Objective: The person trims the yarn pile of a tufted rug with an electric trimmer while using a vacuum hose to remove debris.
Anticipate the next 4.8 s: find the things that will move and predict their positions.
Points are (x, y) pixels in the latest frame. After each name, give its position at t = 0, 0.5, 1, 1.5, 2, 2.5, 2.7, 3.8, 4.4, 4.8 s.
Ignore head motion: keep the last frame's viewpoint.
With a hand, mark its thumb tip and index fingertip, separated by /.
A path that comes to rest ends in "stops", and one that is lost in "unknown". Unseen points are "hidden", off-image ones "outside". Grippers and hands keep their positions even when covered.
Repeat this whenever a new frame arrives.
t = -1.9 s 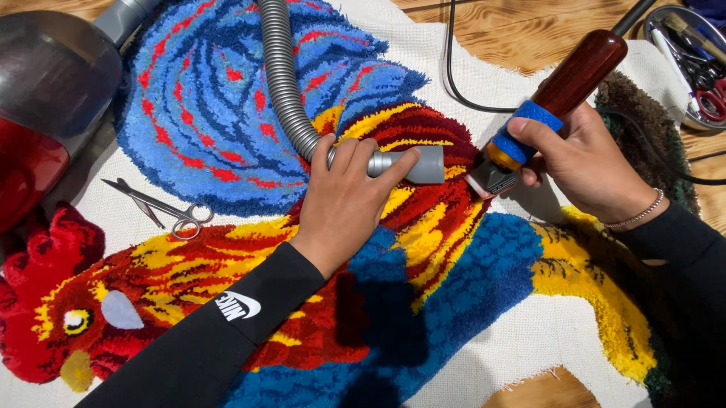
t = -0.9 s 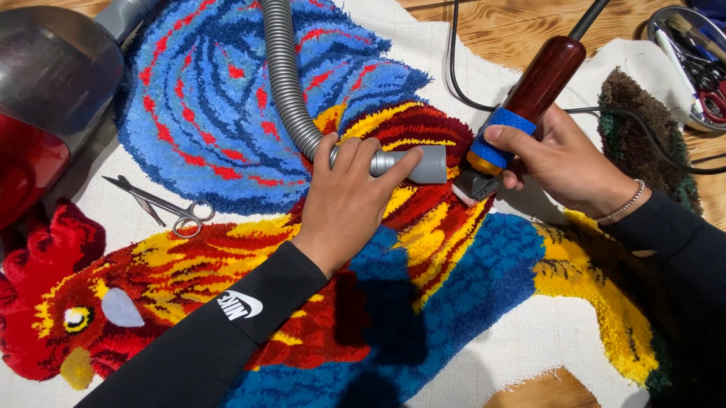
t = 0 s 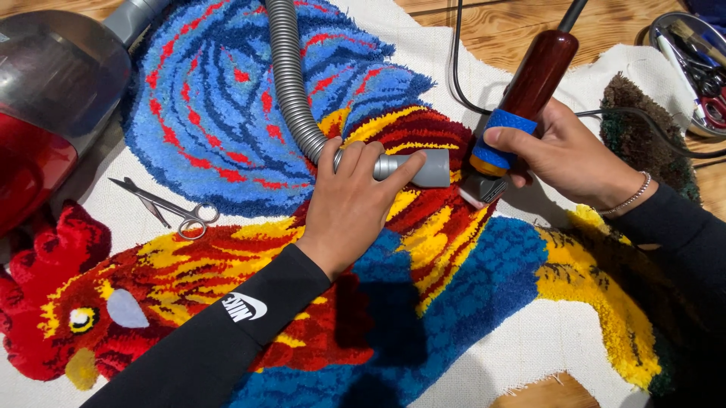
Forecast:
maroon electric trimmer with blue grip: (522, 113) (516, 114) (521, 110) (507, 118) (508, 113) (503, 122) (504, 125) (524, 135) (530, 140) (597, 184)
gray ribbed vacuum hose: (298, 118) (299, 118) (299, 118) (300, 120) (301, 120) (299, 121) (299, 120) (287, 129) (288, 128) (315, 128)
left hand: (392, 186)/(421, 152) (390, 185)/(421, 151) (391, 186)/(420, 152) (391, 186)/(420, 152) (388, 186)/(421, 152) (390, 188)/(421, 151) (391, 187)/(421, 152) (381, 198)/(409, 163) (383, 198)/(409, 161) (396, 205)/(437, 175)
right hand: (491, 138)/(494, 131) (487, 138)/(491, 127) (491, 133)/(494, 127) (481, 141)/(481, 137) (480, 142)/(482, 131) (478, 149)/(477, 139) (484, 150)/(481, 141) (487, 174)/(490, 140) (491, 177)/(494, 159) (536, 195)/(566, 154)

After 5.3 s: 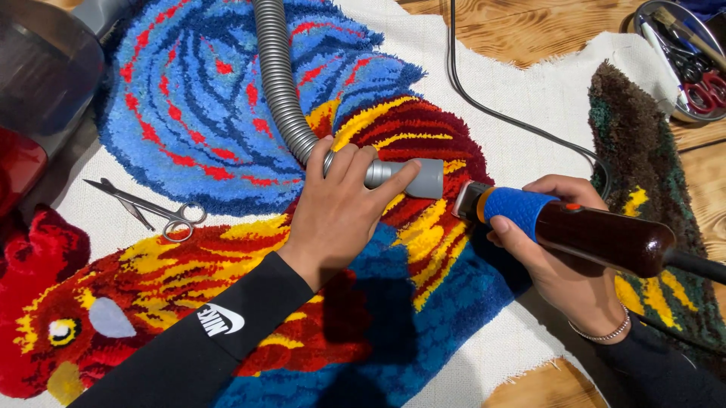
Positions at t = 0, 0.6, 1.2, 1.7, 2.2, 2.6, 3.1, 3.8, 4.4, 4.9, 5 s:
maroon electric trimmer with blue grip: (564, 226) (550, 223) (555, 217) (552, 219) (548, 223) (549, 227) (542, 225) (542, 225) (548, 225) (539, 221) (540, 221)
gray ribbed vacuum hose: (289, 119) (287, 121) (284, 121) (284, 119) (284, 120) (282, 120) (273, 123) (279, 123) (276, 125) stops
left hand: (381, 198)/(417, 161) (377, 197)/(413, 161) (376, 196)/(412, 161) (376, 196)/(412, 160) (378, 194)/(411, 159) (377, 195)/(411, 158) (376, 192)/(402, 151) (384, 199)/(408, 159) (385, 203)/(405, 160) stops
right hand: (498, 223)/(532, 188) (485, 220)/(523, 189) (490, 214)/(522, 182) (486, 217)/(524, 184) (484, 218)/(522, 186) (484, 223)/(524, 188) (478, 224)/(518, 186) (481, 222)/(520, 187) (488, 224)/(523, 185) (480, 222)/(512, 183) (480, 222)/(512, 183)

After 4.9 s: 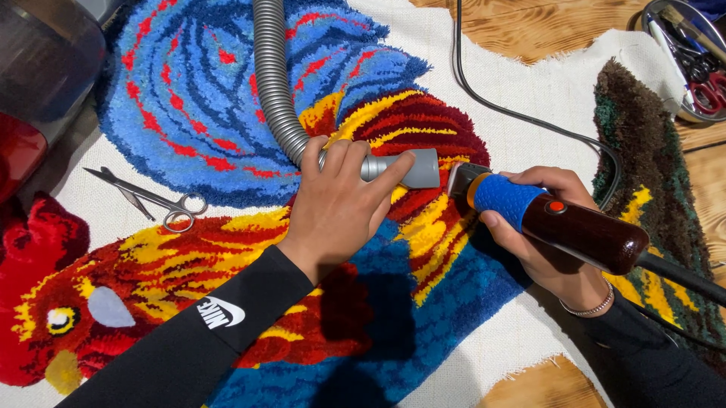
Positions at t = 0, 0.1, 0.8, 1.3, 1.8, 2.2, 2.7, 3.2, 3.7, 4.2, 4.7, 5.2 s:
maroon electric trimmer with blue grip: (547, 216) (547, 216) (551, 207) (552, 199) (607, 170) (582, 192) (562, 207) (549, 219) (548, 218) (552, 219) (552, 213) (549, 210)
gray ribbed vacuum hose: (281, 117) (280, 117) (275, 117) (274, 117) (309, 114) (291, 111) (290, 114) stops
left hand: (389, 196)/(410, 153) (390, 195)/(409, 153) (389, 191)/(406, 150) (389, 190)/(404, 150) (403, 193)/(436, 159) (393, 191)/(420, 151) stops
right hand: (486, 217)/(520, 178) (487, 218)/(519, 178) (493, 214)/(519, 173) (500, 210)/(522, 165) (564, 177)/(578, 143) (511, 202)/(537, 173) (490, 207)/(535, 180) (481, 216)/(530, 184) (481, 214)/(532, 184) (484, 212)/(535, 185) (485, 210)/(534, 179) (482, 208)/(533, 176)

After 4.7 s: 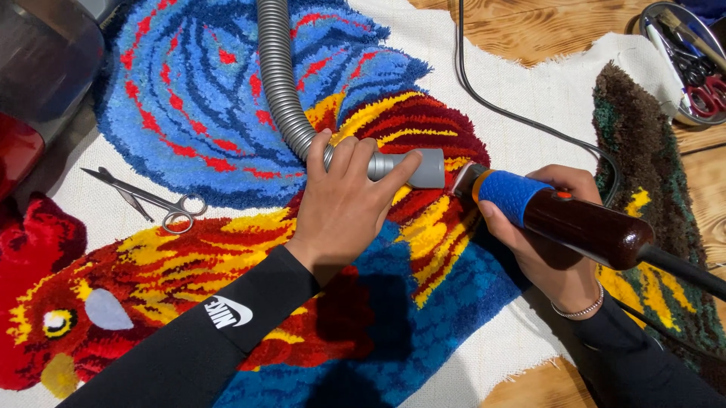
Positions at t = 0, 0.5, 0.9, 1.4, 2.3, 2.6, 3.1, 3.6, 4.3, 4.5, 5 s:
maroon electric trimmer with blue grip: (551, 214) (548, 211) (550, 212) (564, 213) (566, 203) (559, 199) (560, 204) (581, 212) (569, 214) (574, 219) (559, 225)
gray ribbed vacuum hose: (288, 116) (289, 116) (288, 115) (288, 117) (288, 118) (288, 118) (288, 117) (287, 118) (295, 120) (300, 126) (297, 130)
left hand: (389, 193)/(417, 152) (390, 193)/(416, 152) (390, 193)/(416, 151) (390, 195)/(416, 152) (390, 193)/(415, 152) (389, 193)/(414, 153) (390, 194)/(415, 152) (389, 193)/(417, 153) (392, 196)/(421, 157) (392, 209)/(425, 179) (382, 217)/(415, 189)
right hand: (485, 210)/(534, 180) (482, 209)/(532, 177) (484, 209)/(533, 178) (495, 211)/(543, 185) (495, 211)/(535, 175) (490, 207)/(529, 172) (488, 211)/(528, 178) (512, 223)/(547, 183) (506, 227)/(536, 186) (510, 230)/(542, 189) (497, 233)/(533, 193)

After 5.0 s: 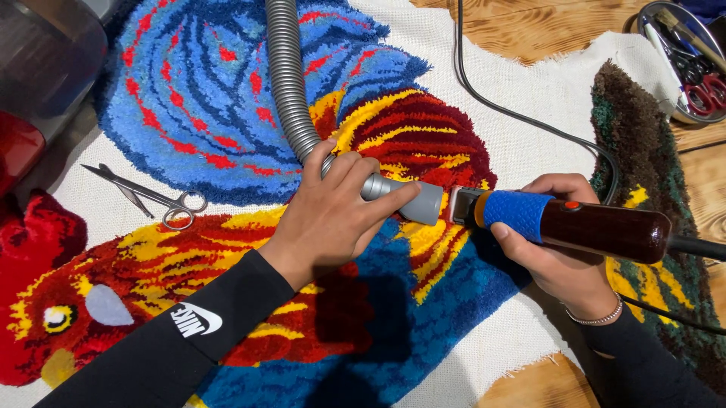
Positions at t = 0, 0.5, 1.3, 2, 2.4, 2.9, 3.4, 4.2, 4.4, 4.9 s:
maroon electric trimmer with blue grip: (559, 222) (559, 237) (552, 243) (546, 241) (547, 244) (553, 246) (548, 245) (556, 237) (550, 235) (556, 227)
gray ribbed vacuum hose: (298, 127) (297, 127) (296, 124) (295, 125) (293, 125) (292, 125) (291, 125) (286, 126) (281, 127) (275, 131)
left hand: (383, 215)/(416, 186) (386, 211)/(416, 183) (384, 210)/(415, 183) (385, 209)/(415, 182) (383, 206)/(413, 179) (383, 206)/(411, 179) (383, 208)/(411, 178) (382, 208)/(408, 177) (377, 213)/(402, 183) (373, 220)/(397, 191)
right hand: (497, 230)/(532, 191) (494, 236)/(538, 201) (486, 236)/(538, 208) (480, 232)/(529, 206) (482, 236)/(532, 211) (488, 237)/(540, 209) (483, 236)/(533, 210) (494, 240)/(531, 201) (490, 242)/(522, 200) (499, 236)/(530, 192)

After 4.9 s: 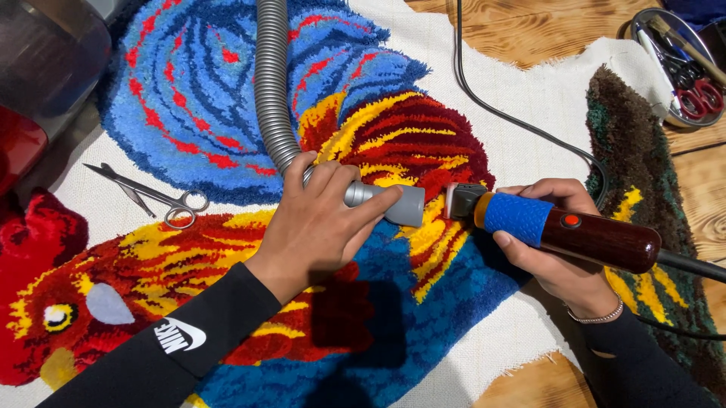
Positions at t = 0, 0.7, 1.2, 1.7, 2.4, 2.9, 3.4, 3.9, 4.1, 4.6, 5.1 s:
maroon electric trimmer with blue grip: (552, 228) (549, 221) (549, 214) (606, 183) (566, 211) (566, 212) (553, 211) (555, 215) (548, 216) (553, 220) (550, 213)
gray ribbed vacuum hose: (277, 133) (276, 134) (276, 134) (308, 127) (299, 120) (298, 120) (298, 119) (293, 118) stops
left hand: (373, 221)/(397, 192) (374, 221)/(396, 192) (373, 220)/(397, 191) (404, 220)/(431, 191) (396, 203)/(421, 172) (395, 202)/(420, 170) stops
right hand: (497, 237)/(527, 193) (499, 238)/(518, 193) (501, 231)/(520, 186) (562, 192)/(586, 164) (502, 219)/(535, 191) (503, 220)/(536, 193) (492, 218)/(521, 191) (490, 221)/(519, 196) (484, 222)/(516, 196) (486, 224)/(522, 196) (488, 217)/(525, 189)

